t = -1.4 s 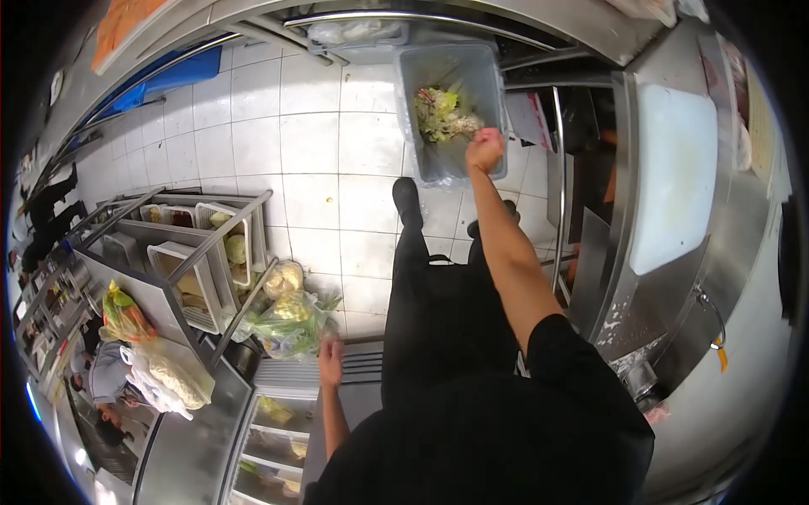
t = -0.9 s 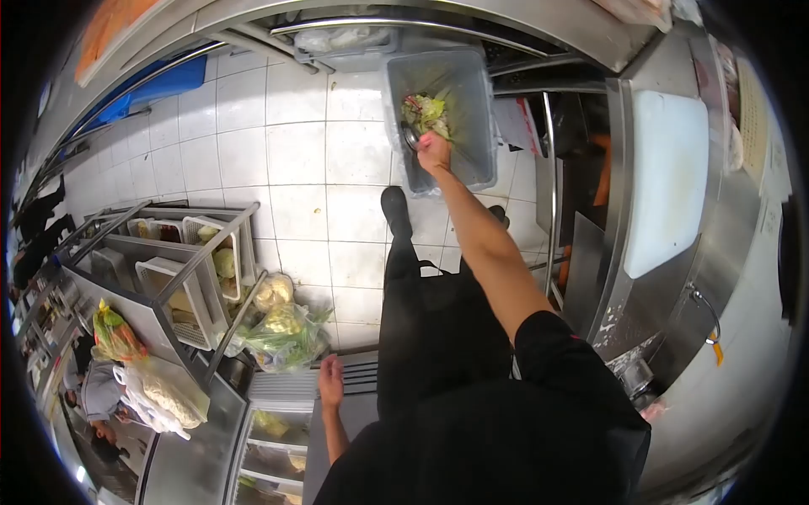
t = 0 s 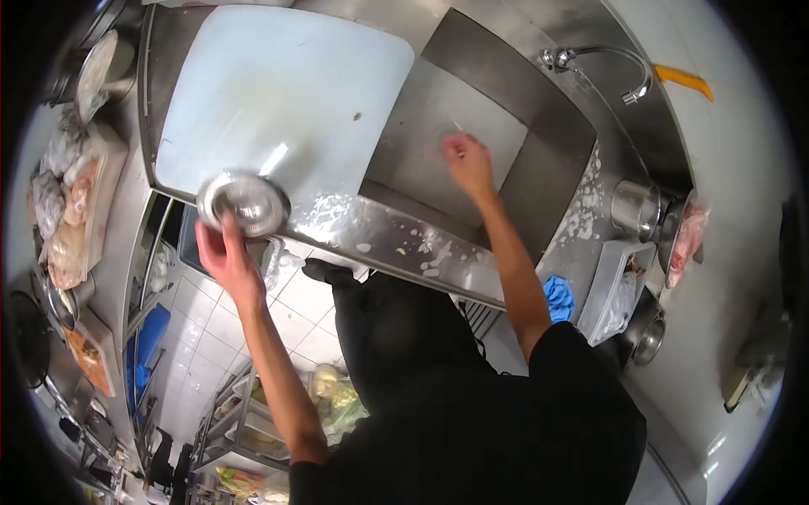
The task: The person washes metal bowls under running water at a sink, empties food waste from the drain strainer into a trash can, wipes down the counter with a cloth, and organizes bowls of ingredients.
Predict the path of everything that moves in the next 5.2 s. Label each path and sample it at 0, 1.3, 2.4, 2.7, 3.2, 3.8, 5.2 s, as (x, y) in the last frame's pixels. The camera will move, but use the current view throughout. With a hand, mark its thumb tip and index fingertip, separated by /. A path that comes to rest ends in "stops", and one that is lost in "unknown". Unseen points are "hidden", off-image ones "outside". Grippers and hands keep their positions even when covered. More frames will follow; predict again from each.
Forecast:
round metal drain strainer: (243, 205) (273, 141) (235, 397) (227, 387) (306, 233) (453, 141) (447, 144)
blue cleaning cloth: (557, 299) (557, 299) (557, 299) (557, 299) (557, 299) (559, 295) (548, 144)
left hand: (227, 217)/(226, 210) (256, 146)/(254, 151) (241, 411)/(240, 408) (229, 401)/(230, 398) (291, 251)/(288, 236) (452, 139)/(445, 131) (540, 125)/(537, 141)
right hand: (443, 149)/(443, 144) (439, 147)/(443, 143) (215, 287)/(209, 274) (264, 310)/(260, 303) (552, 273)/(554, 266) (550, 298)/(569, 299) (571, 130)/(552, 125)

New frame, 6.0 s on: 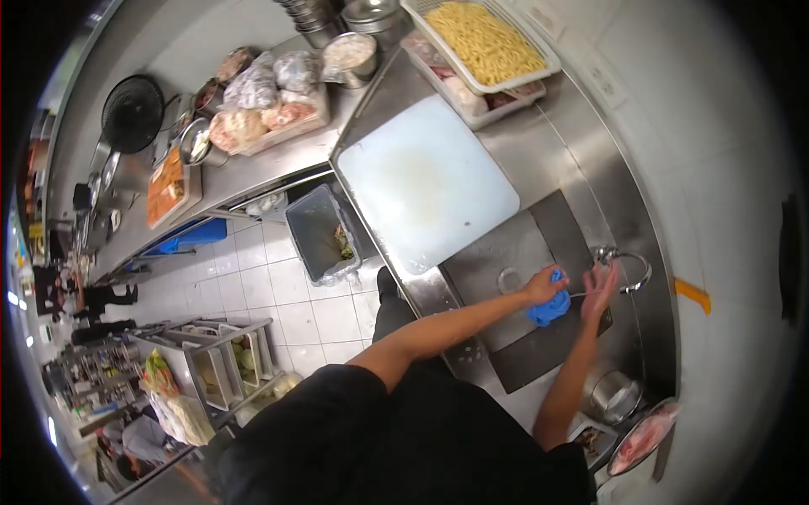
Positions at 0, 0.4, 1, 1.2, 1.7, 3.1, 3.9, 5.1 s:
blue cleaning cloth: (550, 303) (572, 320) (571, 295) (583, 270) (560, 303) (380, 143) (511, 245) (458, 169)
left hand: (567, 283)/(560, 278) (550, 332)/(574, 317) (579, 295)/(597, 289) (573, 293)/(585, 263) (557, 305)/(580, 315) (341, 159)/(328, 134) (499, 300)/(499, 289) (207, 254)/(215, 253)
right hand: (607, 277)/(604, 261) (563, 328)/(566, 314) (571, 294)/(585, 282) (584, 289)/(583, 275) (556, 311)/(558, 288) (393, 98)/(394, 90) (531, 246)/(529, 238) (348, 73)/(353, 78)

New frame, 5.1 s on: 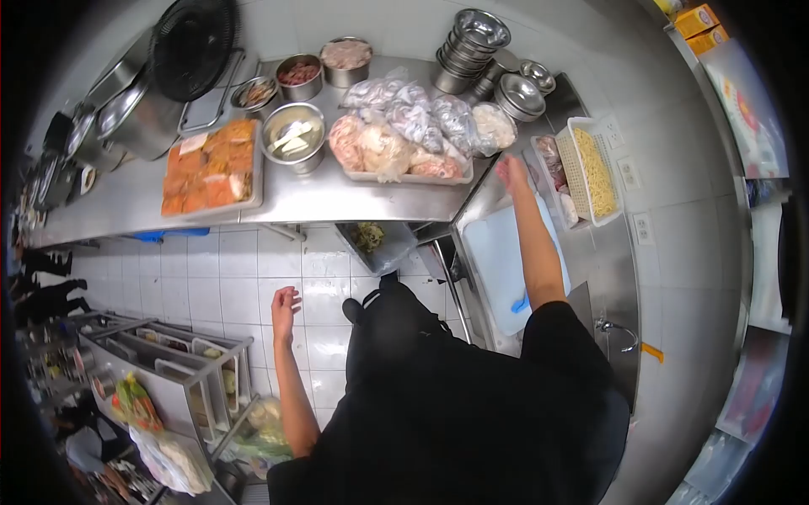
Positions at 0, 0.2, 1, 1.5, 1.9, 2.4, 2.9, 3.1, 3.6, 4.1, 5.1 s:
steel pot of white meat pieces: (492, 129) (491, 128) (517, 151) (553, 239) (596, 327) (619, 355) (616, 356) (618, 359) (577, 318) (499, 297) (219, 387)
left hand: (289, 290)/(294, 289) (315, 260)/(320, 260) (426, 185)/(428, 188) (535, 244)/(513, 225) (582, 320)/(569, 294) (618, 363)/(632, 342) (605, 372)/(626, 361) (605, 372)/(626, 360) (583, 322)/(569, 311) (502, 333)/(493, 311) (230, 423)/(227, 400)
right hand: (504, 156)/(502, 159) (504, 144)/(505, 148) (528, 177)/(533, 178) (552, 271)/(557, 270) (592, 351)/(610, 346) (616, 361)/(622, 364) (606, 360)/(604, 357) unknown

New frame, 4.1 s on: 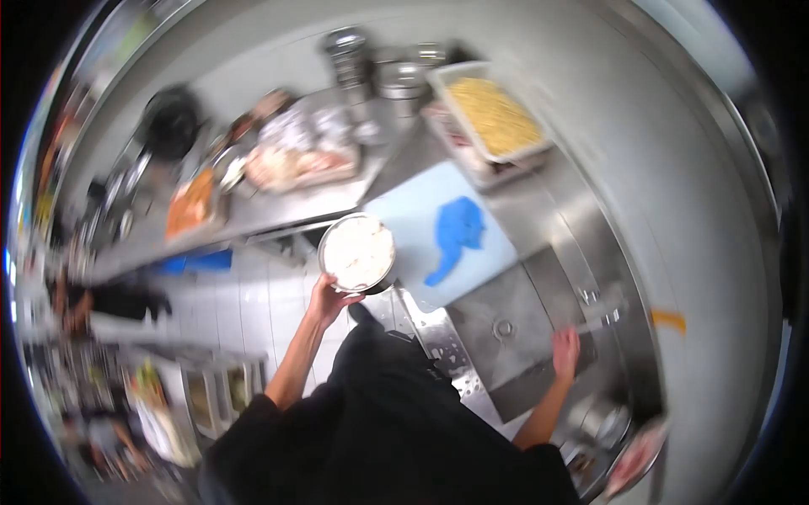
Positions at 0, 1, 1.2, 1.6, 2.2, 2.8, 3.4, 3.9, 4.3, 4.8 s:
steel pot of white meat pieces: (358, 252) (183, 343) (155, 346) (106, 351) (105, 388) (124, 384) stops
left hand: (336, 279)/(347, 265) (177, 366)/(184, 355) (151, 365)/(157, 355) (106, 358)/(109, 355) (104, 390)/(108, 393) (123, 397)/(126, 395) (136, 375)/(140, 392) (145, 366)/(143, 381) (151, 364)/(147, 378) (144, 339)/(141, 346)
right hand: (575, 328)/(572, 321) (303, 269)/(307, 270) (289, 267)/(293, 270) (227, 264)/(231, 266) (177, 276)/(181, 278) (122, 354)/(125, 355) (127, 370)/(128, 368) (142, 372)/(143, 370) (141, 330)/(143, 331) (170, 230)/(172, 235)

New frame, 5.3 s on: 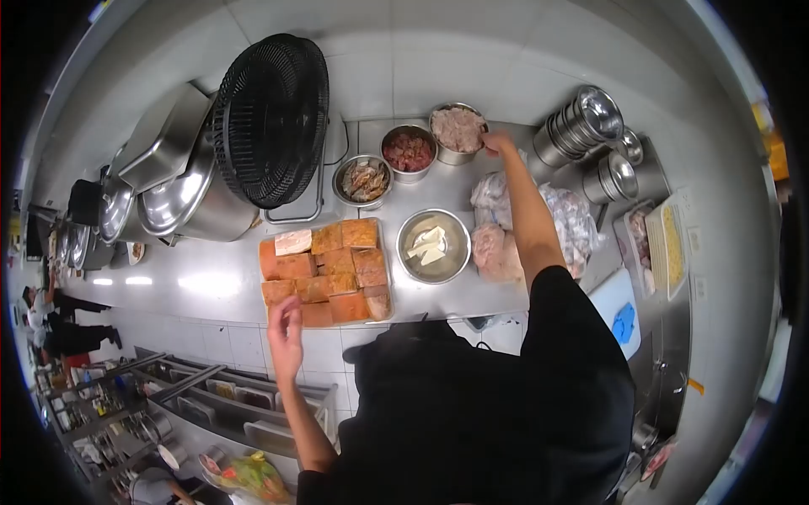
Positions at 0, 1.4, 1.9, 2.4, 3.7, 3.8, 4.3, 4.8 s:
steel pot of dark red meat: (408, 150) (408, 154) (408, 154) (409, 149) (174, 433) (176, 441) (195, 472) (195, 472)
small steel bowl of peeled shrimp: (211, 482) (211, 482) (211, 482) (211, 482) (211, 482) (207, 480) (209, 476) (193, 463)
left hand: (295, 315)/(294, 302) (344, 357)/(344, 347) (341, 361)/(342, 351) (336, 389)/(334, 379) (208, 475)/(206, 480) (211, 473)/(210, 477) (213, 471)/(217, 475) (185, 448)/(185, 446)
right hand: (482, 139)/(484, 139) (414, 158)/(411, 144) (422, 161)/(419, 155) (424, 159)/(430, 158) (177, 421)/(176, 418) (178, 433)/(177, 429) (192, 460)/(193, 457) (233, 314)/(232, 313)

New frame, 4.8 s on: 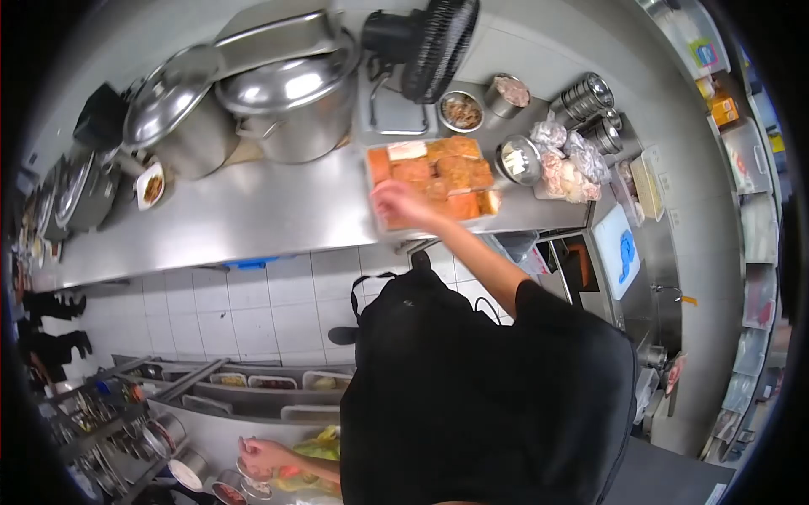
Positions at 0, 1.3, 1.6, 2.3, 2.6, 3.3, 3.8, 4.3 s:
steel pot of pale chicken pieces: (508, 95) (511, 97) (564, 101) (633, 278) (653, 297) (671, 309) (680, 312) (682, 312)
left hand: (244, 445)/(240, 443) (433, 231)/(427, 223) (523, 178)/(514, 172) (631, 287)/(612, 264) (646, 299)/(639, 282) (667, 315)/(675, 303) (673, 318)/(683, 316) (672, 320)/(684, 314)
right hand: (380, 197)/(374, 198) (521, 109)/(524, 106) (574, 125)/(579, 125) (625, 299)/(626, 296) (650, 315)/(649, 316) (661, 311)/(661, 313) (672, 313)/(669, 308) (675, 318)/(676, 307)

